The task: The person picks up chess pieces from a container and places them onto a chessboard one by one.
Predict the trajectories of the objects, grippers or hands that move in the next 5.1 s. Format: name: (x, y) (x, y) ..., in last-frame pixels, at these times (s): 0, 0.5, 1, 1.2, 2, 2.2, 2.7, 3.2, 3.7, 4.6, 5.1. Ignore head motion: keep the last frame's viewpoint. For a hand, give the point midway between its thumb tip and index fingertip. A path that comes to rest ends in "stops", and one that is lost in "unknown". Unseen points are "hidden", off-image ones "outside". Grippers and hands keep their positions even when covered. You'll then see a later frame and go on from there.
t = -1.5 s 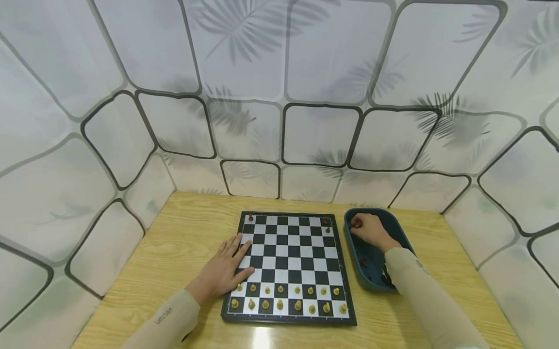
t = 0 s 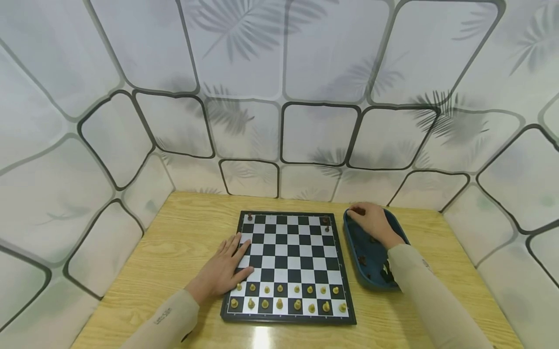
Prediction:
dark brown chess queen: (356, 210) (344, 201) (328, 201) (319, 202) (299, 207) (297, 207) (292, 210) (288, 213) (285, 214) stops
right hand: (348, 211) (338, 200) (321, 202) (312, 204) (293, 209) (291, 210) (285, 212) (282, 214) stops

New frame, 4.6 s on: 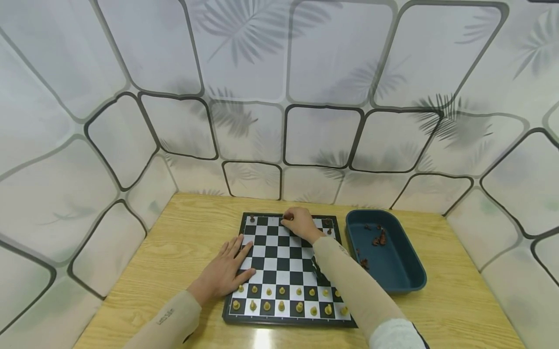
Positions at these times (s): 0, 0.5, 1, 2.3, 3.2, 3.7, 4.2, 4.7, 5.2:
dark brown chess pawn: (376, 242) (376, 242) (376, 242) (376, 242) hidden hidden (370, 224) (367, 224) (364, 224)
right hand: (282, 219) (283, 217) (307, 204) (359, 210) (368, 225) (367, 227) (364, 225) (360, 225) (359, 226)

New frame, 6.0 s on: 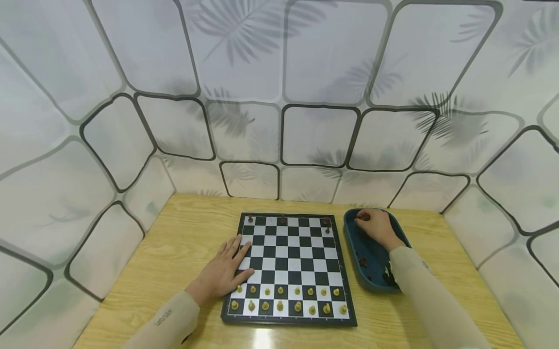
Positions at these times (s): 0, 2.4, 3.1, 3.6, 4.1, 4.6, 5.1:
dark brown chess pawn: (362, 217) (323, 214) (320, 220) (319, 224) (319, 225) (318, 227) (316, 230)
right hand: (355, 219) (317, 216) (315, 224) (315, 226) (314, 228) (314, 226) (330, 211)

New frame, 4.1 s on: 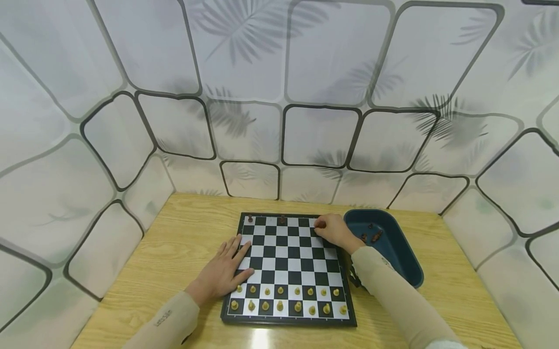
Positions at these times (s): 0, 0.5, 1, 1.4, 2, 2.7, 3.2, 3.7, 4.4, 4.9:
dark brown chess knight: (364, 237) (364, 237) (364, 237) (364, 237) (364, 237) (364, 237) (364, 237) (364, 232) (366, 228) (366, 222)
right hand: (314, 228) (314, 226) (330, 211) (354, 212) (365, 222) (364, 231) (362, 233) (361, 235) (362, 230) (361, 223)

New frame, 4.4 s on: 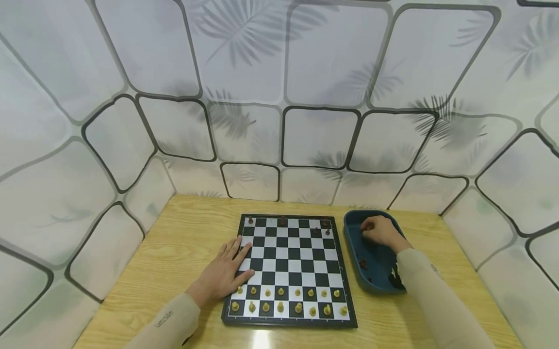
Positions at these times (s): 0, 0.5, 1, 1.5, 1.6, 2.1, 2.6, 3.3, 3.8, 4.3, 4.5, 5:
dark brown chess knight: (366, 229) (366, 223) (364, 220) (360, 214) (359, 213) (351, 208) (333, 207) (316, 209) (314, 211) (315, 214) stops
right hand: (362, 231) (361, 224) (360, 221) (356, 216) (354, 213) (343, 210) (325, 210) (309, 213) (308, 214) (312, 217) stops

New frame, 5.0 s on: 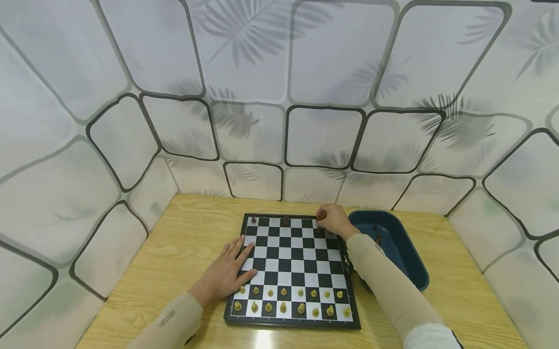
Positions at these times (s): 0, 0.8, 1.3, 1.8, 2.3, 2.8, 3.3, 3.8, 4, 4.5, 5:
dark brown chess piece: (367, 265) (367, 265) (367, 265) (367, 265) (367, 265) (367, 265) (367, 265) (367, 265) (367, 265) (365, 254) (364, 252)
right hand: (316, 220) (316, 220) (316, 221) (327, 207) (355, 208) (364, 220) (365, 231) (362, 249) (362, 255) stops

